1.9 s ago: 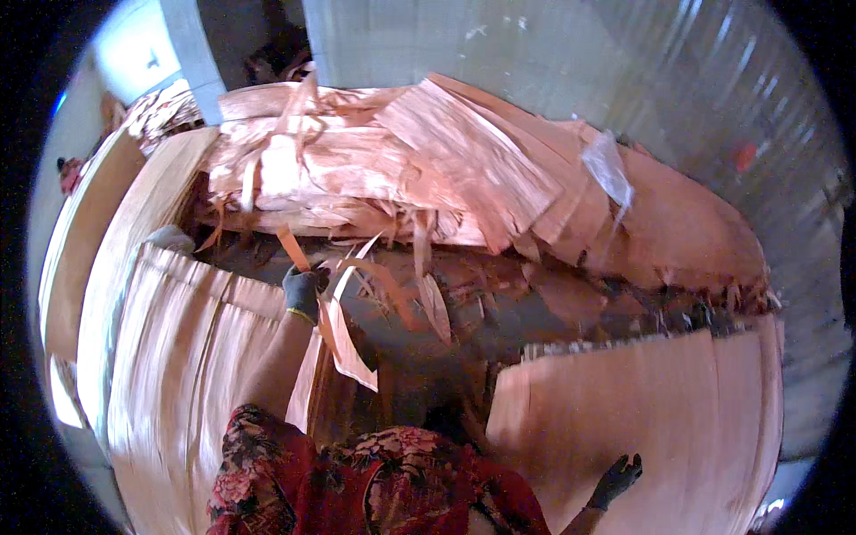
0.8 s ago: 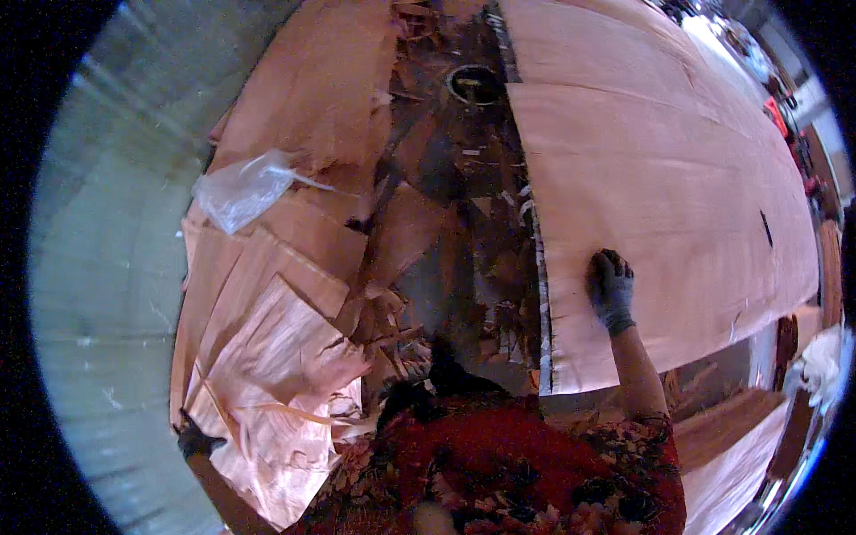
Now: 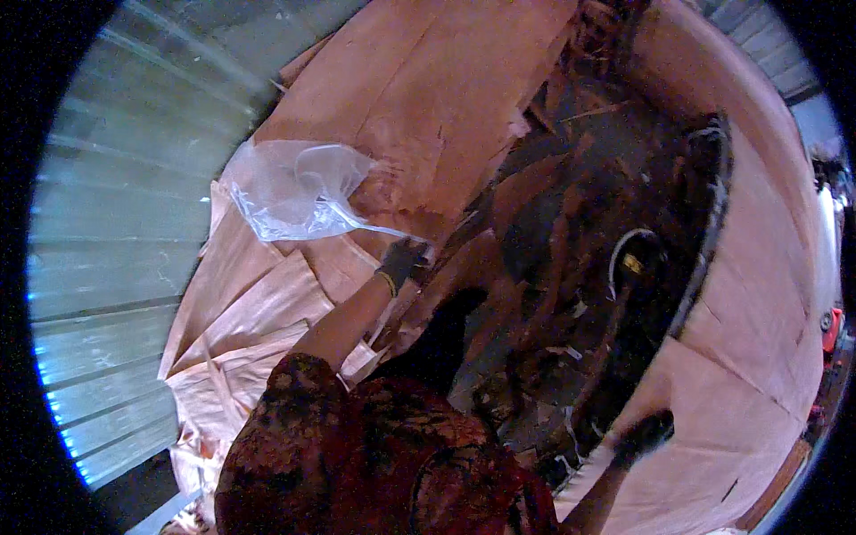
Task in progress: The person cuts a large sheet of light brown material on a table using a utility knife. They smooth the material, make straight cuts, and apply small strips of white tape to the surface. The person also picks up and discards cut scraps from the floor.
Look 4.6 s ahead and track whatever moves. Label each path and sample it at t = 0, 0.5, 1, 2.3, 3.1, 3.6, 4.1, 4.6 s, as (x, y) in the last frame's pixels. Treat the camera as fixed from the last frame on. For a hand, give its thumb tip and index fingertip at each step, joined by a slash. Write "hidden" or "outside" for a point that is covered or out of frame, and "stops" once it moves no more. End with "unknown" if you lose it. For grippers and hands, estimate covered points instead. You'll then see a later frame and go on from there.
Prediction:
long white tape strip: (385, 231) (381, 228) (334, 244) (472, 365) (654, 359) (634, 321) (667, 300) (653, 304)
left hand: (432, 256)/(417, 233) (367, 224)/(366, 222) (356, 255)/(368, 246) (417, 290)/(421, 282) (610, 340)/(633, 337) (616, 298)/(615, 290) (614, 251)/(601, 252) (604, 247)/(590, 242)
right hand: (663, 422)/(681, 416) (668, 413)/(686, 415) (445, 310)/(446, 287) (505, 336)/(526, 309) (651, 351)/(636, 332) (641, 301)/(629, 281) (704, 374)/(717, 366) (601, 308)/(621, 283)

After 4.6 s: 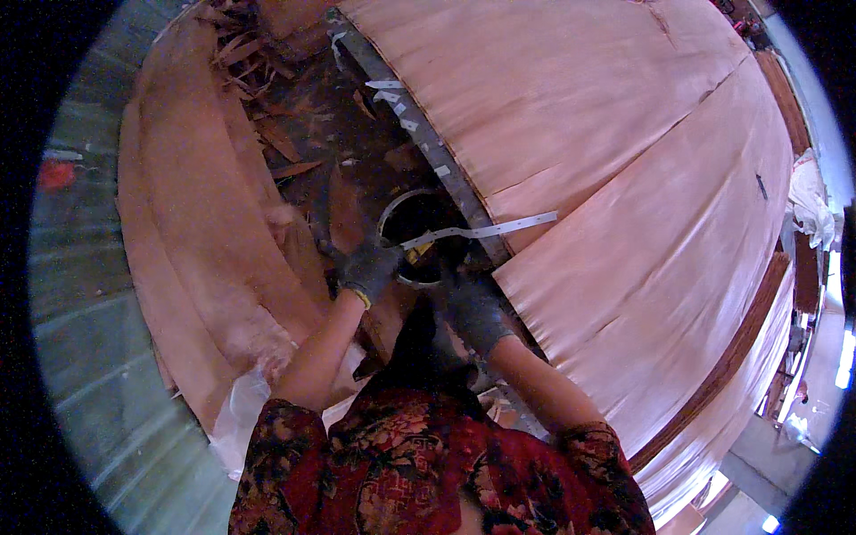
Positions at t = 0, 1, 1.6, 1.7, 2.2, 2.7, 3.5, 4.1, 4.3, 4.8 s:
long white tape strip: (479, 231) (268, 266) (492, 453) (530, 462) (597, 477) (607, 503) (713, 430) (773, 328) (783, 309) (784, 261)
left hand: (397, 250)/(390, 257) (210, 314)/(203, 319) (475, 452)/(464, 437) (517, 465)/(506, 463) (602, 465)/(593, 462) (613, 498)/(612, 491) (713, 417)/(706, 414) (735, 348)/(731, 344) (753, 318)/(748, 316) (763, 276)/(757, 272)
right hand: (445, 294)/(433, 264) (447, 298)/(434, 279) (507, 474)/(498, 464) (540, 472)/(534, 462) (598, 506)/(605, 497) (615, 501)/(614, 491) (726, 416)/(721, 415) (780, 330)/(780, 325) (792, 312)/(792, 306) (785, 243)/(782, 242)

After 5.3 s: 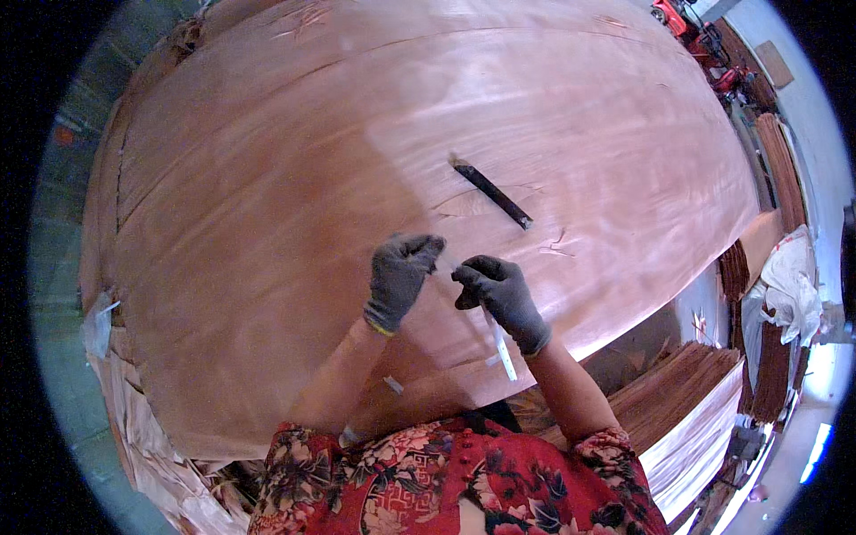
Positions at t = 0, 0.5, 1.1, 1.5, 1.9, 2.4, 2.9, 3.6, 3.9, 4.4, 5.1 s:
long white tape strip: (494, 328) (479, 290) (497, 282) (533, 253) (544, 252) (526, 262) (532, 252) (523, 277) (569, 305) (647, 363) (664, 343)
left hand: (433, 244)/(437, 245) (434, 205)/(430, 188) unknown
right hand: (463, 268)/(457, 278) (462, 245)/(464, 268) (472, 243)/(478, 258) (525, 192)/(526, 213) (525, 204)/(539, 232) (526, 219)/(524, 228) (532, 215)/(526, 219) (517, 243)/(515, 256) (576, 310)/(563, 313) (671, 364)/(669, 360) (681, 336)/(678, 335)

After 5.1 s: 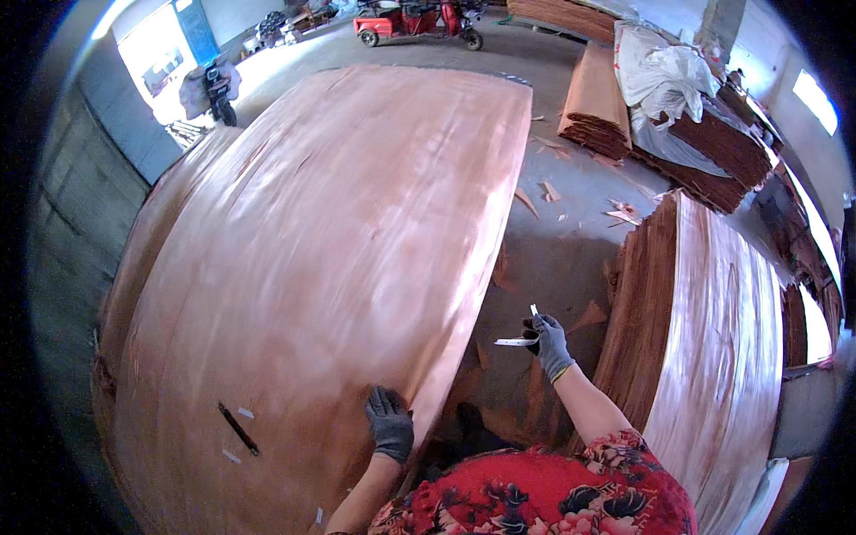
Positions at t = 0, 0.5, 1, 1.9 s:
long white tape strip: (522, 341) (554, 301) (465, 216) (422, 182)
left hand: (410, 413)/(389, 391) (416, 416)/(405, 400) (438, 454)/(426, 441) (346, 199)/(319, 183)
right hand: (536, 314)/(533, 315) (563, 276)/(559, 280) (465, 189)/(460, 194) (417, 176)/(416, 180)

